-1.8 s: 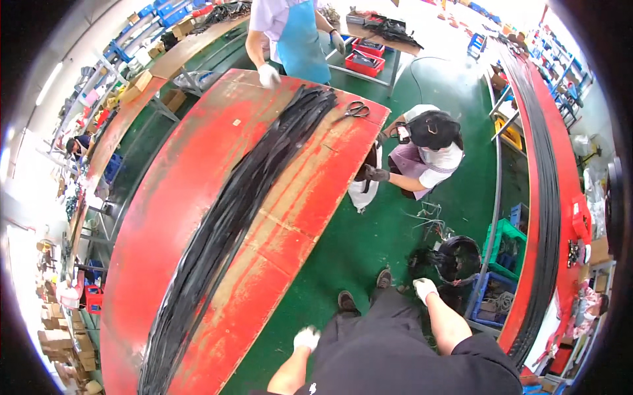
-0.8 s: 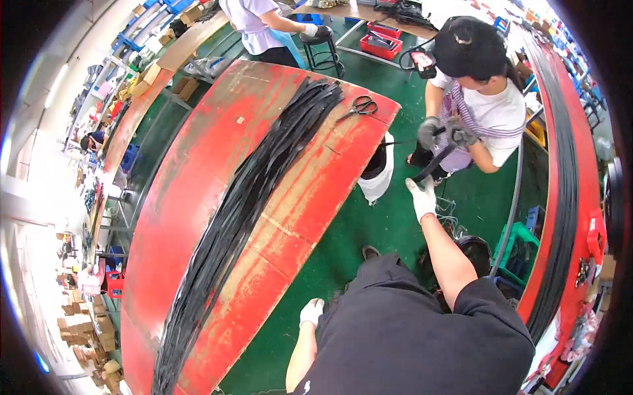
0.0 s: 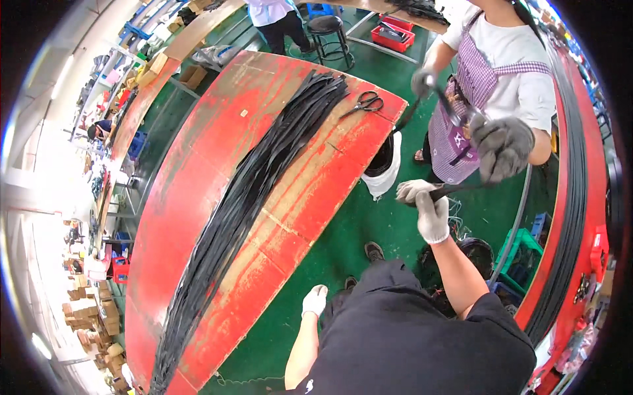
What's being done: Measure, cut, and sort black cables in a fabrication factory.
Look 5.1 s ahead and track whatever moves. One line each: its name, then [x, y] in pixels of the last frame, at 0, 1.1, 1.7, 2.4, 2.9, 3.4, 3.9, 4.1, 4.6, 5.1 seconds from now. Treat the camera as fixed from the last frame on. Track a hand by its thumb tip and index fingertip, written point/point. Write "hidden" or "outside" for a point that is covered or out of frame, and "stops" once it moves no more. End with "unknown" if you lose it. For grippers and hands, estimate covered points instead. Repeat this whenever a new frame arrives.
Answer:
long flat black cable strip: [458, 188] [287, 308] [235, 349] [189, 387] outside outside outside stops
left hand: [325, 288]/[322, 287] [256, 353]/[259, 350] [226, 382]/[228, 380] outside outside outside outside outside stops
right hand: [419, 191]/[410, 200] [281, 372]/[269, 338] [215, 360]/[217, 364] [174, 378]/[180, 380] [150, 387]/[154, 386] [151, 389]/[156, 391] outside outside stops

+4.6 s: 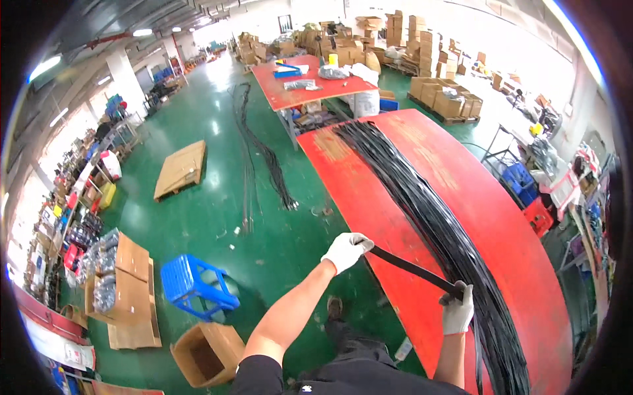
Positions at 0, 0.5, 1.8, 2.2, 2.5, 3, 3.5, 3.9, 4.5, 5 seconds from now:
long flat black cable strip: [412, 269] [351, 179] [314, 146] [312, 146] [312, 147] [335, 166] [385, 258] [398, 274] [390, 263] [392, 271]
left hand: [372, 244]/[369, 248] [316, 157]/[315, 161] [311, 139]/[310, 143] [309, 141]/[306, 142] [310, 143]/[308, 143] [310, 141]/[308, 144] [308, 143]/[303, 144] [310, 143]/[304, 146] [311, 137]/[308, 140] [312, 141]/[308, 142]
right hand: [473, 287]/[457, 285] [397, 193]/[385, 194] [318, 147]/[321, 152] [314, 147]/[315, 152] [315, 147]/[315, 152] [320, 145]/[321, 150] [335, 202]/[338, 210] [282, 234]/[279, 241] [336, 202]/[337, 211] [315, 227]/[313, 235]

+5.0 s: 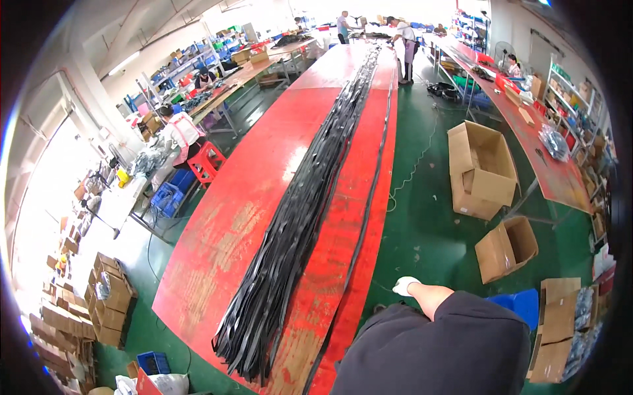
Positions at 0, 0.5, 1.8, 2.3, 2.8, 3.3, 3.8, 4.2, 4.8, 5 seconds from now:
long flat black cable strip: [369, 202] [370, 204] [367, 216] [369, 204] [369, 204] [364, 219] [305, 254] [307, 250] hidden hidden
left hand: outside outside outside outside outside outside [241, 394]/[243, 394] [243, 384]/[244, 385] [317, 285]/[307, 287] [328, 230]/[321, 226]
right hand: [394, 291]/[398, 290] [378, 292]/[380, 290] [388, 298]/[390, 296] [389, 301]/[392, 299] [379, 305]/[382, 304] [374, 297]/[379, 295] [379, 295]/[382, 292] [401, 283]/[404, 281] [441, 227]/[442, 231] [448, 205]/[447, 209]

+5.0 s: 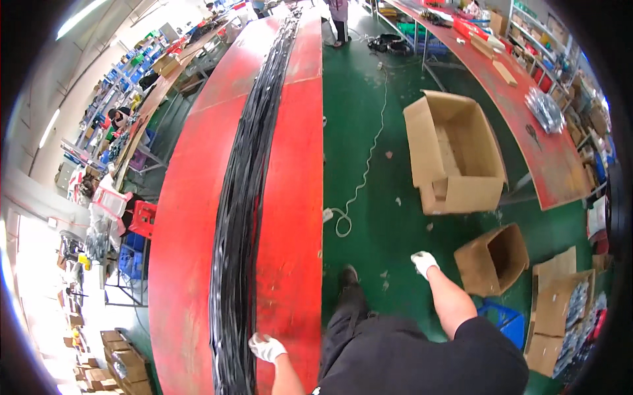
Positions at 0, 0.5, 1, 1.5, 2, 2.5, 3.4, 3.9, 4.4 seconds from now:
long flat black cable strip: hidden hidden hidden hidden [336, 4] outside outside outside outside
left hand: [265, 337]/[256, 335] [303, 170]/[297, 166] [310, 106]/[306, 106] [318, 75]/[315, 74] [314, 35]/[312, 36] [313, 36]/[311, 37] [325, 2]/[325, 5] [325, 7]/[326, 9] [308, 18]/[309, 18]
right hand: [411, 258]/[411, 258] [439, 216]/[438, 221] [421, 157]/[421, 158] [383, 67]/[385, 71] [351, 21]/[352, 23] outside outside outside outside

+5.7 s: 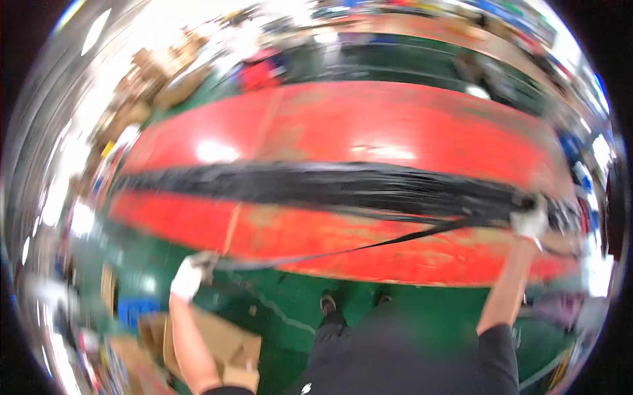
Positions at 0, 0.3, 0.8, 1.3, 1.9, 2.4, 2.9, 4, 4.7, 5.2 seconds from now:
long flat black cable strip: [415, 235] [288, 263] [214, 259] [176, 240] [138, 219] [129, 217] [125, 213] [112, 210] stops
left hand: [209, 269]/[215, 262] [159, 290]/[162, 277] [125, 279]/[127, 268] [120, 247]/[127, 243] [115, 231]/[118, 232] [107, 229]/[110, 230] [108, 221]/[110, 222] [113, 210]/[114, 209] stops
right hand: [536, 194]/[534, 192] [520, 161]/[516, 152] [445, 150]/[438, 144] [332, 184]/[328, 180] [180, 195]/[178, 194] [174, 187]/[171, 186] [160, 198]/[158, 197] [114, 211]/[115, 212] stops

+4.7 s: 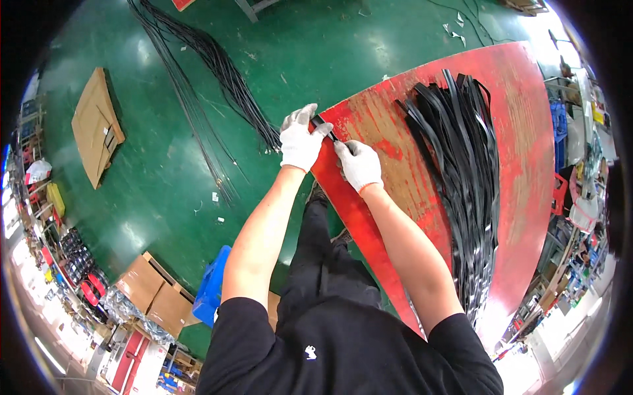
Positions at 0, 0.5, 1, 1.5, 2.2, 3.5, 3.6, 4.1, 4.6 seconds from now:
long flat black cable strip: [331, 135] [334, 143] [394, 241] [421, 326] [421, 327] [419, 317] stops
left hand: [329, 126]/[314, 108] [331, 126]/[316, 114] [328, 120]/[314, 107] [336, 116]/[318, 107] [322, 108]/[307, 101] [322, 107]/[305, 99] [323, 108]/[305, 101] [325, 107]/[306, 98] [361, 92]/[341, 76]
right hand: [338, 145]/[340, 152] [342, 155]/[344, 163] [425, 270]/[430, 267] [353, 308]/[349, 308] [367, 287]/[364, 284] [355, 288]/[352, 285] [353, 288]/[351, 284] [357, 284]/[354, 281] [345, 292]/[342, 289]

